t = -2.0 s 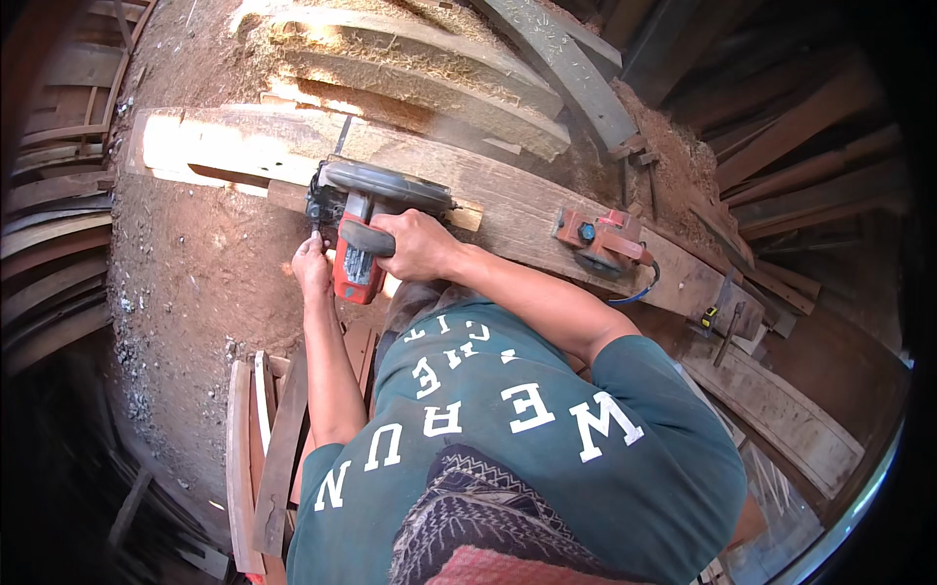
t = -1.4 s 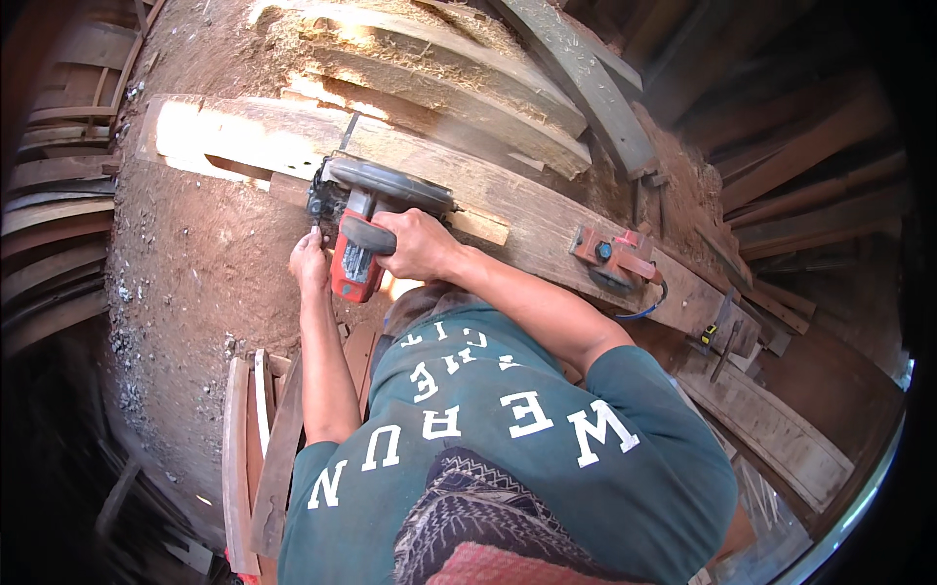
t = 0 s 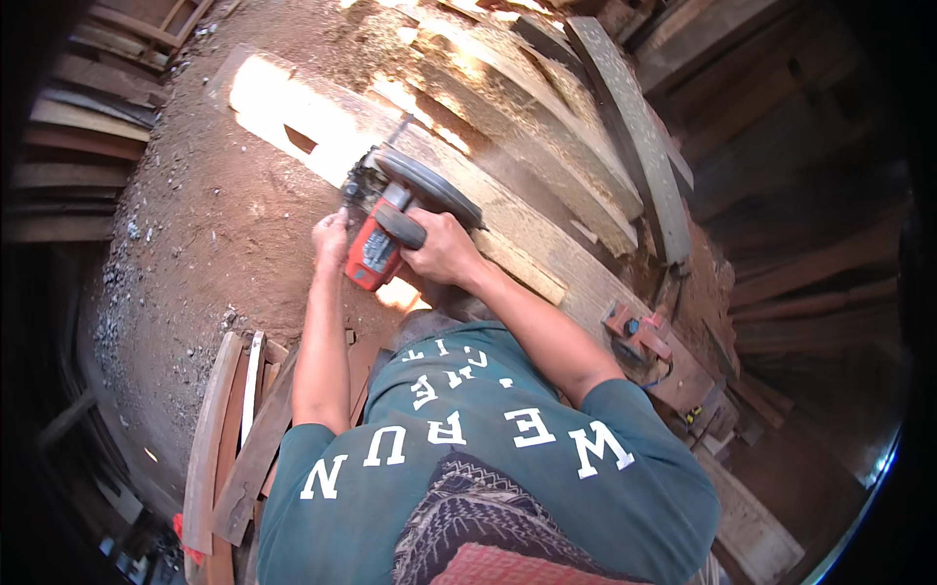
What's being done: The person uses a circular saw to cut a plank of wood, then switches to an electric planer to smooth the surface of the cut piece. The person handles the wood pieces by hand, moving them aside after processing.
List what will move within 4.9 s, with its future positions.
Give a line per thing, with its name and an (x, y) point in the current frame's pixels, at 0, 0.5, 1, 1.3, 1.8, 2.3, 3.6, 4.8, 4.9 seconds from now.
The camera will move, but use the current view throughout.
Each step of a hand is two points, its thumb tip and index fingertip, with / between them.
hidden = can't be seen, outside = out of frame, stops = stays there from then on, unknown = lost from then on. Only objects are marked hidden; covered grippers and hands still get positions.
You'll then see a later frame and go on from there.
red circular saw: (395, 214) (379, 206) (354, 187) (345, 181) (342, 180) (327, 172) (288, 143) (478, 225) (549, 283)
left hand: (343, 207)/(349, 215) (333, 201)/(341, 204) (315, 190)/(321, 194) (303, 180)/(311, 185) (300, 178)/(307, 183) (294, 169)/(300, 175) (259, 145)/(266, 151) (390, 167)/(367, 183) (428, 166)/(371, 178)
right hand: (403, 246)/(400, 228) (385, 236)/(383, 217) (346, 210)/(346, 193) (341, 206)/(344, 189) (333, 203)/(334, 186) (309, 187)/(313, 174) (269, 165)/(278, 157) (467, 265)/(480, 238) (548, 323)/(560, 304)

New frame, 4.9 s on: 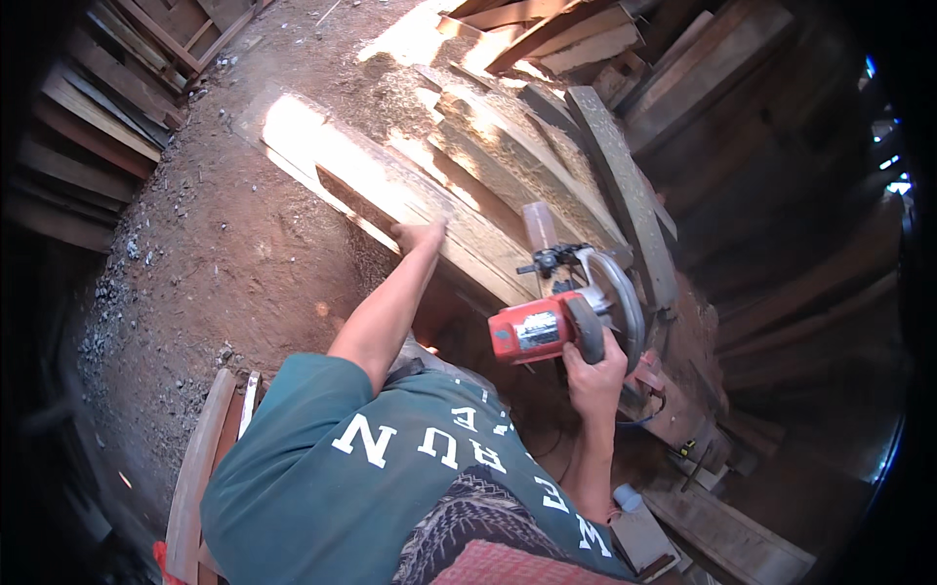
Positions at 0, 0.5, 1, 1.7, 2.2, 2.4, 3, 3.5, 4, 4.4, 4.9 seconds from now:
red circular saw: (568, 310) (622, 363) (624, 372) (618, 368) (620, 343) (619, 334) (586, 332) (601, 382) (591, 379) (584, 375) (567, 364)
pale wooden plank: (436, 246) (410, 207) (452, 227) (472, 279) (455, 259) (442, 247) (446, 248) (493, 287) (500, 291) (492, 281) (453, 254)
left hand: (446, 217)/(391, 226) (407, 203)/(380, 183) (423, 233)/(430, 220) (428, 276)/(469, 252) (453, 265)/(467, 253) (433, 255)/(454, 243) (420, 252)/(448, 220) (452, 296)/(484, 262) (449, 302)/(481, 266) (447, 302)/(480, 266) (444, 317)/(442, 298)
right hand: (569, 342)/(577, 326) (626, 389)/(630, 380) (628, 395)/(634, 384) (624, 399)/(631, 388) (634, 374)/(640, 369) (634, 366)/(646, 347) (602, 364)/(605, 346) (613, 403)/(610, 387) (596, 399)/(596, 387) (590, 396)/(593, 387) (572, 387)/(571, 373)

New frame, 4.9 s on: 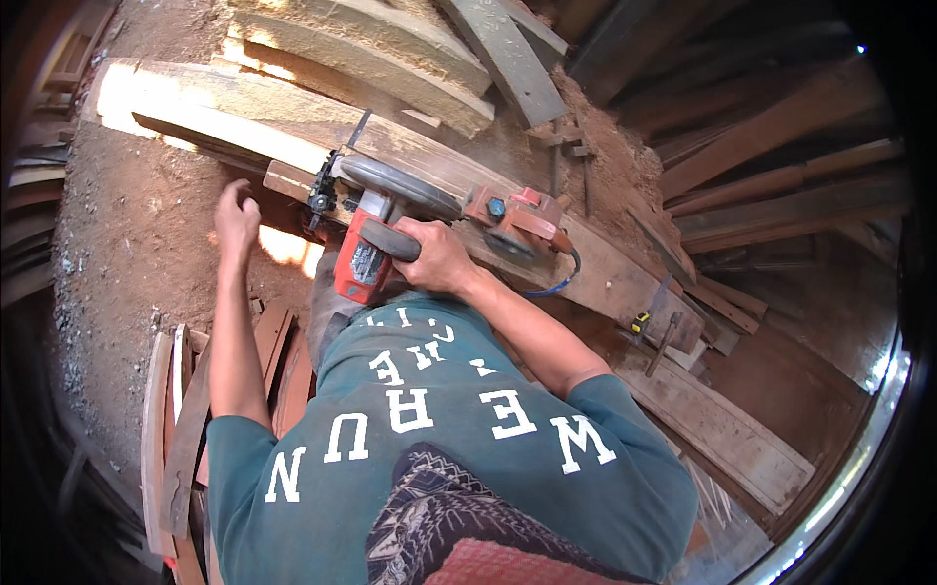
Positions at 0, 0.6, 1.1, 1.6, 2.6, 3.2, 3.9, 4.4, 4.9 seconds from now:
red circular saw: (381, 224) (335, 205) (301, 189) (264, 166) (208, 146) (180, 136) (143, 129) (130, 123) (117, 122)
left hand: (246, 201)/(245, 181) (297, 212)/(304, 224) (261, 203)/(268, 208) (229, 187)/(236, 193) (198, 171)/(206, 177) (179, 158)/(191, 166) (154, 152)/(162, 152) (139, 150)/(145, 152) (120, 145)/(128, 145)
right hand: (396, 257)/(391, 237) (356, 242)/(352, 220) (309, 222)/(309, 203) (261, 200)/(263, 183) (212, 181)/(214, 161) (183, 168)/(187, 151) (150, 154)/(152, 140) (129, 150)/(132, 133) (108, 143)/(113, 126)

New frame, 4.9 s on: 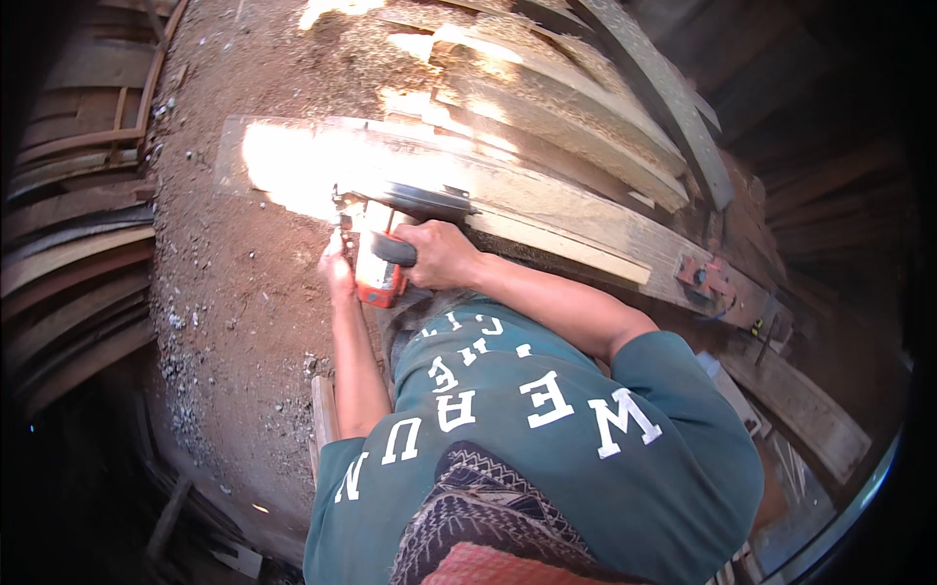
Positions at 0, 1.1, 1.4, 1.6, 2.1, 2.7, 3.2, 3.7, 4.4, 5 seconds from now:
red circular saw: (391, 234) (307, 212) (298, 271) (287, 319) (312, 226) (331, 227) (330, 249) stops
pale wooden plank: (490, 225) (490, 225) (490, 225) (490, 225) (490, 225) (490, 225) (490, 225) (490, 225) (499, 224) (509, 228)
thin wood offcut with one dark face: hidden hidden hidden hidden hidden hidden hidden hidden (533, 160) (600, 56)
left hand: (334, 235)/(346, 234) (259, 224)/(273, 221) (287, 281)/(298, 268) (344, 314)/(352, 304) (428, 330)/(420, 333) (437, 336)/(431, 338) (423, 329)/(418, 329) (421, 268)/(415, 261) (461, 212)/(420, 217) (433, 184)/(399, 195)
right hand: (401, 264)/(396, 243) (304, 254)/(303, 232) (316, 325)/(295, 306) (321, 322)/(311, 307) (309, 238)/(299, 230) (362, 246)/(355, 241) (382, 290)/(376, 287) (501, 217)/(504, 178) (581, 166)/(577, 162) (595, 121)/(597, 104)

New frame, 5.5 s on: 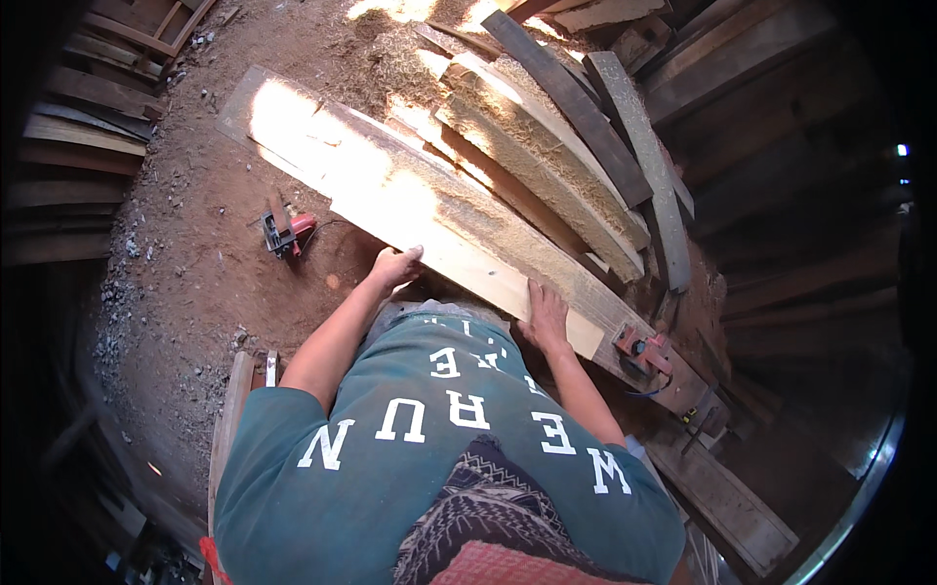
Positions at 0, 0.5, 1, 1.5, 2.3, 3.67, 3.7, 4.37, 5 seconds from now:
electric planer with blue knob: (644, 354) (644, 354) (648, 350) (647, 344) (640, 356) (609, 391) (606, 390) (588, 383) (626, 390)
pale wooden plank: (468, 266) (465, 248) (507, 266) stops
left hand: (421, 247)/(418, 256) (397, 210)/(385, 216) (376, 288)/(375, 306) (466, 331)/(454, 330) (622, 349)/(607, 339) (560, 376)/(567, 368) (559, 377)/(567, 368) (553, 380)/(559, 372) (603, 367)/(590, 360)
right hand: (521, 324)/(532, 281) (502, 293)/(515, 250) (609, 326)/(639, 315) (636, 347)/(636, 336) (654, 379)/(665, 371) (609, 371)/(607, 364) (607, 371)/(605, 363) (593, 342)/(589, 337) (634, 342)/(633, 333)

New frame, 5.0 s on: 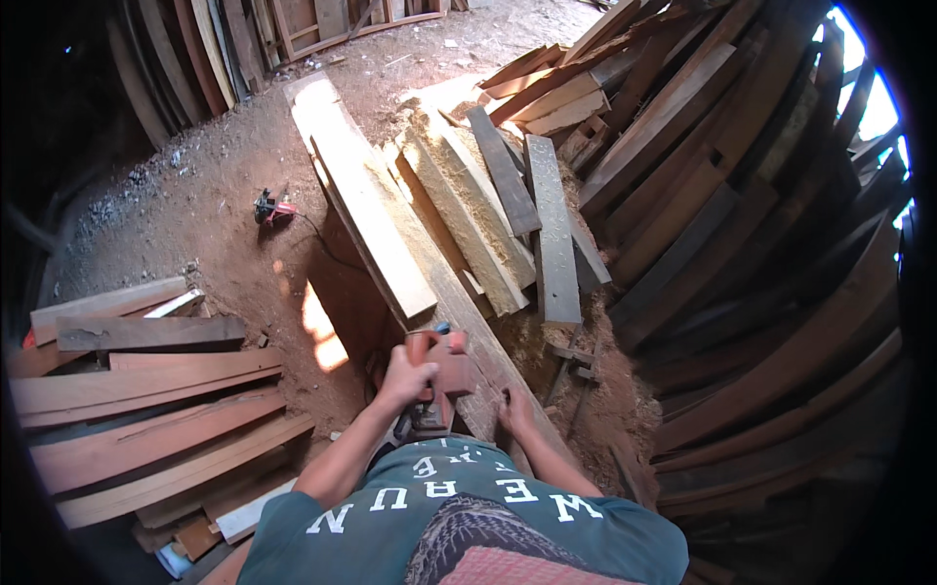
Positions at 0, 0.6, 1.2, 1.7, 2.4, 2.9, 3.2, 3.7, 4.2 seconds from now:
electric planer with blue knob: (436, 369) (469, 361) (498, 347) (528, 344) (563, 330) (518, 321) (484, 308) (428, 275) (369, 174)
pale wooden plank: (375, 234) (375, 234) (378, 232) (372, 238) (441, 251) (426, 243) (404, 241) (394, 227) (394, 227)
left hand: (430, 364)/(420, 355) (455, 371)/(448, 360) (414, 261)/(369, 237) (352, 251)/(323, 246) (450, 234)/(413, 211) (421, 210)/(390, 190) (399, 186)/(369, 169) (353, 318)/(346, 311) (315, 289)/(311, 288)
right hand: (502, 399)/(504, 389) (461, 382)/(471, 368) (505, 364)/(508, 355) (536, 358)/(538, 350) (580, 340)/(581, 328) (528, 334)/(533, 319) (489, 331)/(497, 320) (438, 296)/(441, 291) (372, 183)/(379, 181)

